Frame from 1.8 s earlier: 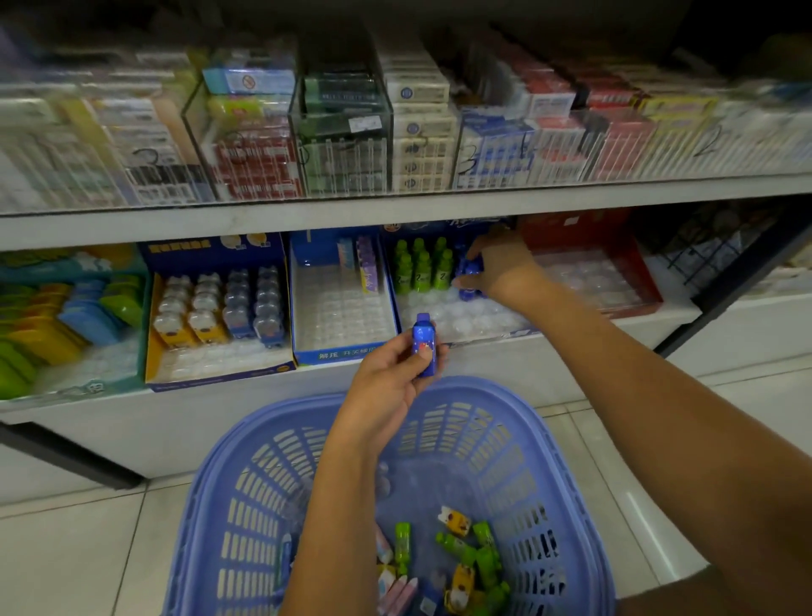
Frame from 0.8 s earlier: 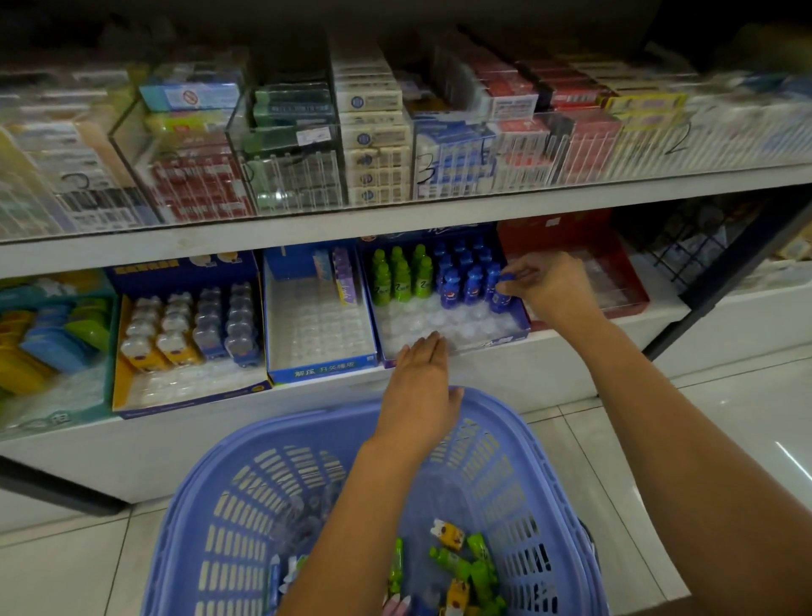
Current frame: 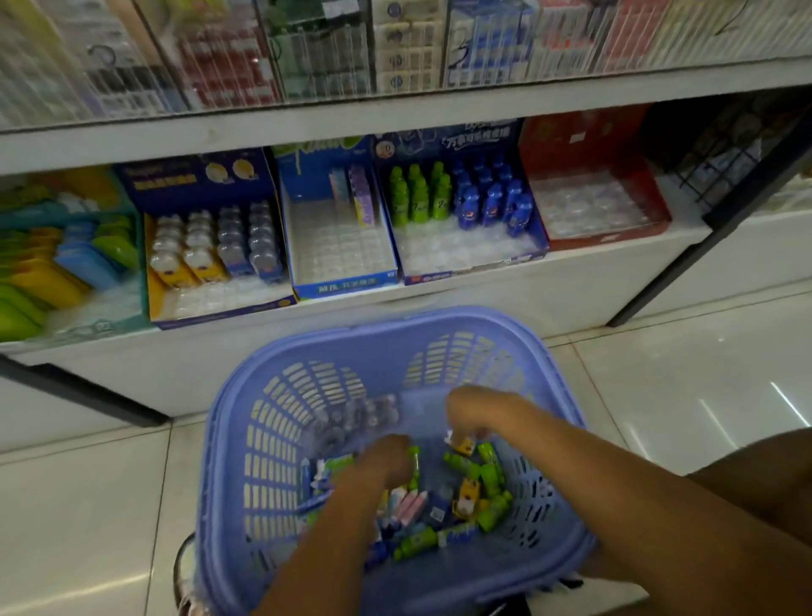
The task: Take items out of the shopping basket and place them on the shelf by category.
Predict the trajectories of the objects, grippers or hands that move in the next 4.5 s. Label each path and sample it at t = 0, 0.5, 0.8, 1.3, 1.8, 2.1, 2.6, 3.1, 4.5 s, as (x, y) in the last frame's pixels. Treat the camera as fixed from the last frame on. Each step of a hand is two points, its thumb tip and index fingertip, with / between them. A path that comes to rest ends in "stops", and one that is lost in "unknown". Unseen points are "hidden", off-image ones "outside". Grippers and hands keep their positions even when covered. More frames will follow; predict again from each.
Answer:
green bottle-shaped eraser: (462, 465) (446, 467) (445, 420) (450, 323) (444, 257) (431, 209) (405, 217) stops
green bottle-shaped eraser: (414, 466) (412, 459) (420, 451) (404, 332) (398, 280) (382, 267) (356, 253) (377, 231) (426, 214)
left hand: (409, 464)/(406, 456) (399, 468)/(393, 455) (420, 459)/(402, 460) (436, 323)/(452, 343) (442, 278)/(437, 280) (394, 247)/(406, 273) (341, 226)/(375, 225) (366, 236)/(365, 222) (445, 284)/(434, 255)
right hand: (456, 441)/(470, 439) (452, 460)/(454, 454) (440, 418)/(434, 414) (468, 333)/(445, 316) (451, 242)/(444, 232) (433, 198)/(438, 184) (397, 212)/(405, 193) (407, 203)/(404, 218) (423, 208)/(434, 190)

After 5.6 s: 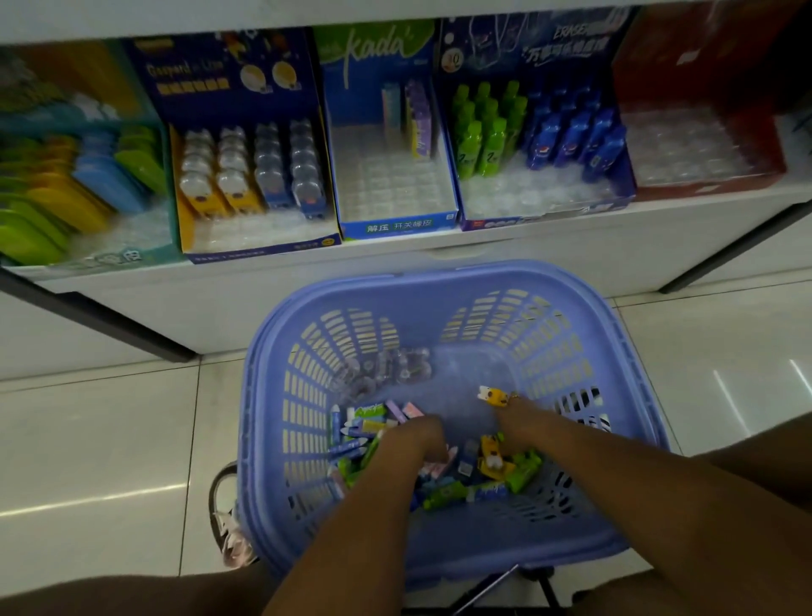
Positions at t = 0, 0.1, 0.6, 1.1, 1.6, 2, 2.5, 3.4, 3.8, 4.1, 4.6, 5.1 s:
green bottle-shaped eraser: hidden hidden (497, 366) (501, 222) (517, 188) (540, 155) (521, 138) stops
green bottle-shaped eraser: hidden hidden (476, 373) (476, 238) (471, 232) (471, 226) (477, 229) (485, 185) (478, 162) (474, 171) stops
yellow and white cartoon eraser: hidden hidden hidden hidden hidden hidden hidden hidden hidden hidden (416, 454) (420, 412)
left hand: (443, 453)/(438, 431) (443, 452)/(437, 438) (485, 376)/(485, 378) (468, 217)/(485, 219) (510, 218)/(517, 217) (493, 210)/(505, 213) (468, 208)/(506, 214) (500, 191)/(483, 154) (498, 246)/(480, 201) (493, 248)/(482, 201) (449, 346)/(442, 362) (423, 431)/(417, 448)
right hand: (499, 445)/(508, 434) (500, 450)/(512, 441) (477, 358)/(473, 369) (504, 235)/(499, 228) (531, 196)/(497, 195) (541, 141)/(544, 128) (529, 124)/(522, 96) (488, 162)/(483, 155) (475, 155)/(483, 134) (470, 162)/(476, 139) (478, 320)/(497, 321) (475, 447)/(482, 436)

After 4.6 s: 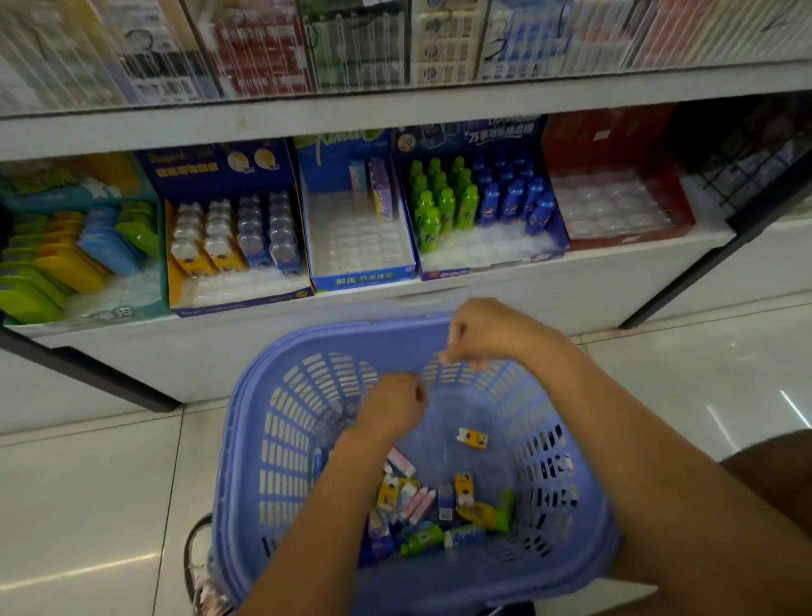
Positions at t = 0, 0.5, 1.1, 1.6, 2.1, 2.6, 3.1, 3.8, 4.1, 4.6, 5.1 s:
yellow and white cartoon eraser: (472, 438) (472, 438) (463, 435) (366, 386) (181, 263) (184, 271) stops
yellow and white cartoon eraser: (388, 493) (392, 451) (397, 407) (297, 310) (108, 328) (140, 318) (189, 276) (223, 267) stops
left hand: (418, 386)/(412, 402) (399, 472)/(392, 489) (400, 404)/(400, 415) (291, 293)/(313, 299) (103, 320)/(124, 310) (143, 315)/(157, 304) (181, 289)/(184, 274) (222, 307)/(225, 297) (308, 332)/(312, 355) unknown
right hand: (440, 360)/(457, 360) (452, 487)/(460, 475) (462, 437)/(464, 405) (366, 385)/(376, 386) (190, 261)/(185, 243) (186, 266)/(185, 253) (181, 266)/(178, 250) (217, 255)/(219, 241) (334, 345)/(343, 345) (402, 457)/(409, 450) (395, 449)/(417, 455)

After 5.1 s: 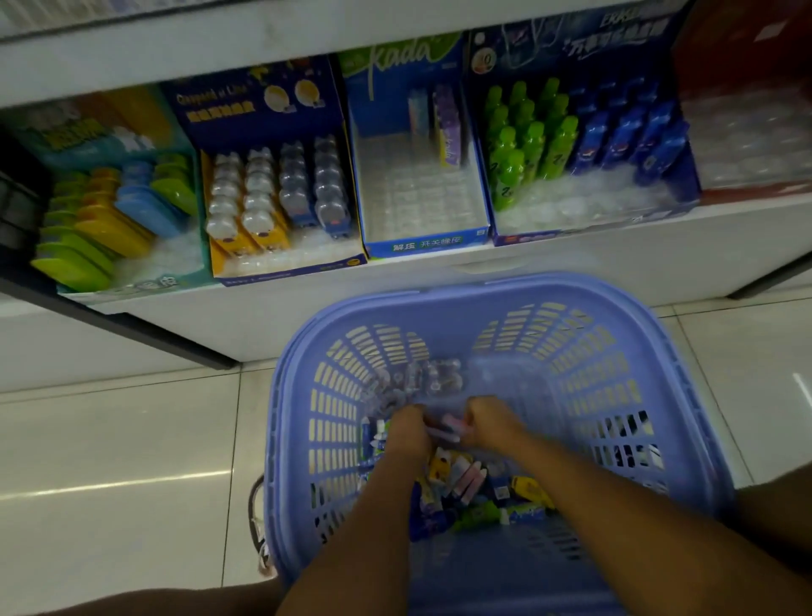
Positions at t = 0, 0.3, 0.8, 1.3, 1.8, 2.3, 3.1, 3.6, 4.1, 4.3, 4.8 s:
pink and blue rectangular eraser: (455, 424) (470, 381) (482, 234) (454, 99) (418, 114) (422, 124) stops
purple and yellow rectangular eraser: (440, 434) (434, 387) (418, 253) (412, 223) (413, 224) (411, 221) (449, 188) (463, 127) (459, 144) (454, 143) (457, 153)
left hand: (435, 432)/(435, 428) (446, 403)/(443, 414) (410, 258)/(417, 258) (401, 226)/(410, 228) (401, 229)/(411, 228) (404, 230)/(411, 227) (443, 209)/(444, 194) (456, 246)/(432, 197) stops
right hand: (450, 423)/(474, 432) (465, 399)/(453, 386) (475, 217)/(459, 229) (448, 103)/(435, 95) (423, 94)/(416, 94) (422, 113)/(420, 104) (436, 199)/(436, 175) (471, 127)/(470, 114) (461, 136)/(456, 123) (457, 135)/(450, 119) (454, 137)/(455, 127)

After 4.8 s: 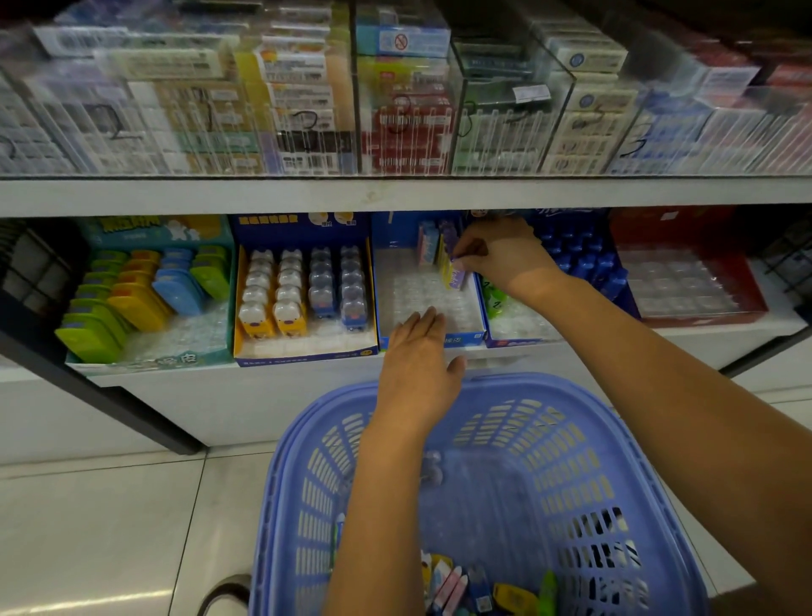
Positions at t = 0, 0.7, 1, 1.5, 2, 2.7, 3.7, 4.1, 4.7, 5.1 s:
pink and blue rectangular eraser: (456, 599) (456, 599) (456, 599) (462, 584) (459, 439) (474, 272) (428, 253) (429, 247) hidden hidden
pink and blue rectangular eraser: hidden hidden hidden hidden (435, 425) (405, 339) (414, 339) (399, 345) (421, 284) (429, 251)
left hand: (462, 346)/(438, 301) (451, 412)/(458, 409) (419, 592)/(417, 560) (414, 562)/(413, 553) (451, 428)/(453, 404) (411, 331)/(423, 327) (424, 332)/(421, 322) (391, 320)/(427, 316) (426, 313)/(400, 269) (455, 345)/(434, 301)
right hand: (457, 259)/(457, 252) (472, 515)/(491, 518) (479, 593)/(466, 572) (463, 590)/(460, 575) (459, 444)/(453, 442) (451, 249)/(447, 257) (425, 250)/(419, 242) (420, 243)/(416, 238) (426, 277)/(430, 270) (436, 233)/(430, 228)

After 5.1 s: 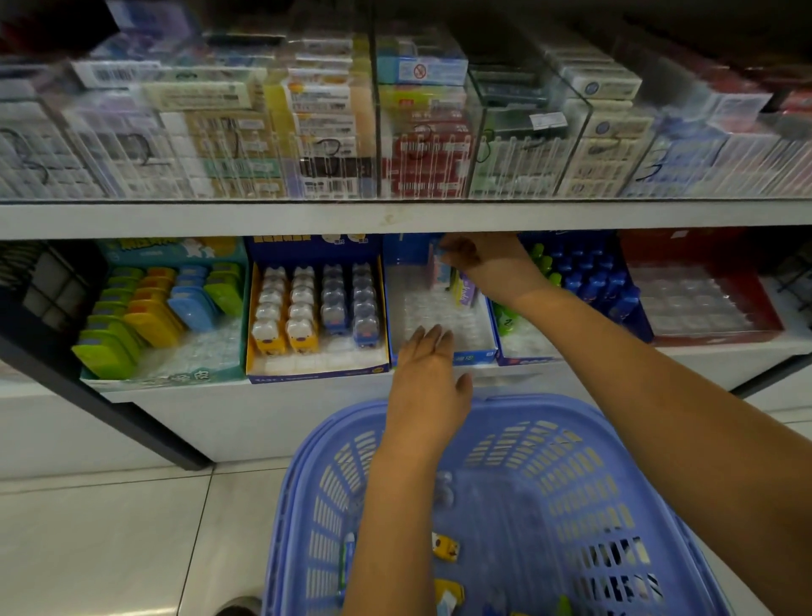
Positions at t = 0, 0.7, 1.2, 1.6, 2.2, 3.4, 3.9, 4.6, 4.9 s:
flat yellow eraser case: outside outside outside outside outside (324, 328) (146, 336) (142, 342) (118, 350)
flat yellow eraser case: (449, 592) (449, 592) (449, 592) (449, 592) (452, 597) (235, 374) (124, 418) (119, 403) (110, 393)
left hand: (467, 363)/(445, 319) (466, 362)/(445, 319) (453, 365)/(459, 367) (457, 594)/(449, 583) (443, 594)/(434, 586) (232, 370)/(252, 360) (126, 415)/(125, 410) (111, 399)/(106, 391) (98, 397)/(100, 384)
right hand: (447, 251)/(441, 246) (446, 267)/(442, 264) (462, 300)/(472, 301) (524, 596)/(525, 594) outside (327, 332)/(313, 305) (153, 336)/(129, 308) (158, 333)/(129, 304) (123, 386)/(141, 360)

